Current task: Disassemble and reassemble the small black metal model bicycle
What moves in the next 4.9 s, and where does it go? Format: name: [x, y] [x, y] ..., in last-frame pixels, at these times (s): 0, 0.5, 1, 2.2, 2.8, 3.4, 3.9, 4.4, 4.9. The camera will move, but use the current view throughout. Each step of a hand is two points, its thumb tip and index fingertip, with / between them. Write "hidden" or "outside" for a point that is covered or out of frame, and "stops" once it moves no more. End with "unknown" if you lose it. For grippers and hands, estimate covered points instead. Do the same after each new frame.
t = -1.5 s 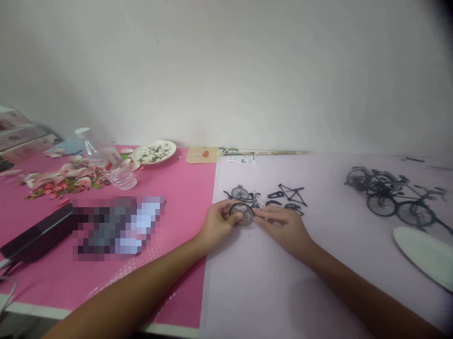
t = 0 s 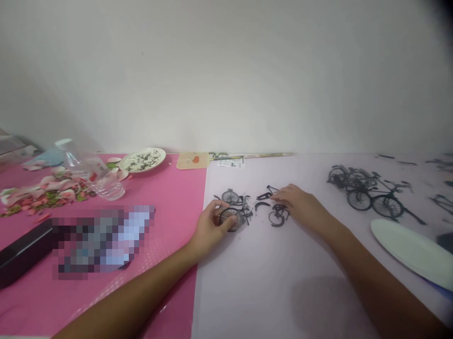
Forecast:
curved black tire piece: [263, 204] [263, 204] [263, 204] [259, 203] [245, 209] [243, 214] [242, 214] [240, 215] hidden
right hand: [282, 199]/[270, 202] [280, 201]/[271, 204] [284, 202]/[272, 202] [260, 201]/[259, 203] [251, 209]/[248, 209] [248, 212]/[244, 212] [247, 215]/[241, 212] [245, 217]/[238, 214] [244, 218]/[237, 216]

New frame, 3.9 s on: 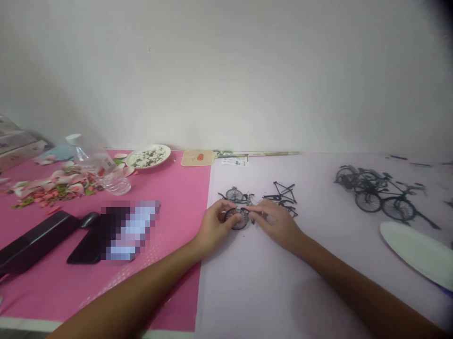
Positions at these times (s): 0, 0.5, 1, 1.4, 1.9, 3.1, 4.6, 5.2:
small spoked model bicycle wheel: [237, 218] [238, 221] [239, 223] [238, 224] [238, 224] [241, 220] [247, 226] [247, 223]
left hand: [243, 214]/[236, 208] [243, 216]/[237, 211] [244, 218]/[236, 210] [244, 220]/[238, 211] [243, 219]/[239, 212] [243, 214]/[244, 215] [251, 228]/[248, 212] [236, 218]/[234, 205]
right hand: [252, 213]/[246, 210] [250, 215]/[243, 212] [248, 217]/[242, 214] [249, 218]/[241, 215] [250, 219]/[241, 216] [253, 213]/[250, 215] [253, 215]/[256, 223] [254, 213]/[258, 221]

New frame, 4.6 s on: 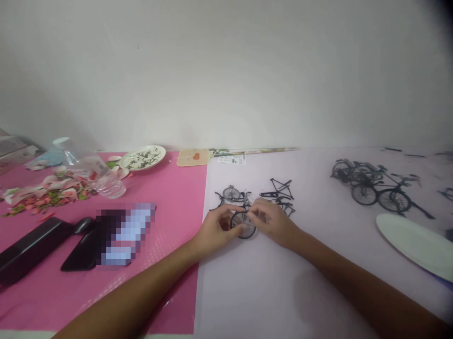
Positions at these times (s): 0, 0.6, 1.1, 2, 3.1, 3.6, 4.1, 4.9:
small spoked model bicycle wheel: [243, 224] [244, 222] [246, 218] [247, 218] [248, 212] [238, 203] [206, 186] hidden
left hand: [248, 227]/[245, 211] [233, 217]/[231, 203] [237, 221]/[235, 207] [239, 220]/[235, 209] [240, 214]/[234, 205] [230, 203]/[225, 197] [201, 186]/[193, 183] [226, 190]/[227, 186]
right hand: [249, 213]/[253, 221] [251, 211]/[254, 219] [252, 208]/[256, 214] [252, 208]/[255, 214] [257, 202]/[259, 209] [257, 200]/[263, 212] [273, 188]/[280, 200] [284, 193]/[278, 195]

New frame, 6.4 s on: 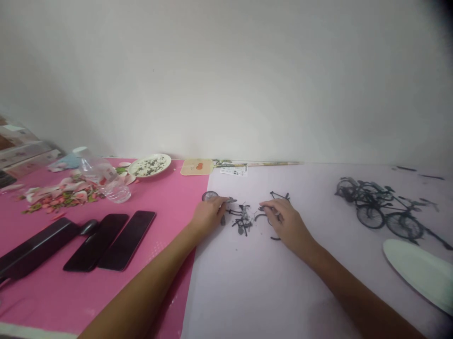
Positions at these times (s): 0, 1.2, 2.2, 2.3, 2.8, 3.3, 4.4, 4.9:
small spoked model bicycle wheel: [226, 203] [247, 215] [245, 220] [245, 220] [245, 220] [246, 220] [245, 219] [242, 215]
left hand: [225, 203]/[229, 200] [252, 217]/[249, 215] [254, 220]/[251, 210] [254, 220]/[251, 210] [253, 220]/[250, 210] [253, 221]/[250, 208] [253, 220]/[250, 210] [248, 214]/[244, 204]
right hand: [267, 208]/[260, 207] [259, 211]/[258, 211] [256, 215]/[253, 215] [256, 216]/[253, 215] [255, 216]/[252, 215] [256, 215]/[253, 215] [255, 216]/[253, 215] [253, 219]/[252, 211]

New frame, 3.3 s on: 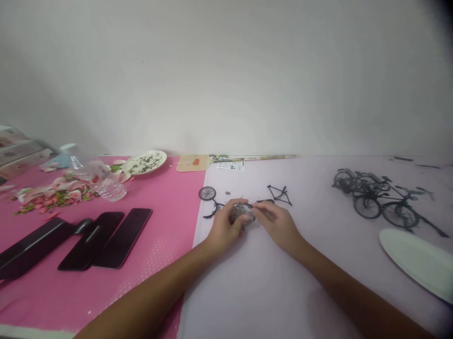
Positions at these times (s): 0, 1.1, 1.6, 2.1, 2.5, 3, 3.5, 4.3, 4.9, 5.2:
left hand: [250, 214]/[247, 202] [250, 213]/[247, 204] [245, 208]/[241, 198] [244, 208]/[241, 200] [243, 209]/[240, 201] [243, 209]/[241, 201] [245, 210]/[242, 202] [249, 213]/[245, 207] [242, 208]/[241, 201] [244, 209]/[240, 201]
right hand: [253, 209]/[250, 209] [252, 209]/[250, 208] [250, 213]/[249, 204] [249, 214]/[247, 205] [248, 214]/[247, 207] [249, 215]/[249, 208] [248, 216]/[250, 209] [261, 204]/[252, 204] [258, 205]/[258, 207] [259, 203]/[256, 202]

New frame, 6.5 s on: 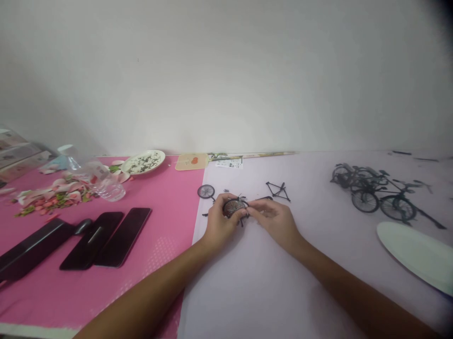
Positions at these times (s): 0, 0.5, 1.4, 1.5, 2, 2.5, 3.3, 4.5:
small spoked model bicycle wheel: [235, 208] [236, 210] [237, 212] [237, 212] [238, 211] [238, 212] [240, 213] [243, 215]
left hand: [245, 210]/[236, 198] [245, 209]/[242, 203] [244, 209]/[245, 204] [245, 209]/[245, 204] [245, 210]/[243, 205] [245, 209]/[243, 203] [250, 218]/[245, 203] [249, 222]/[251, 202]

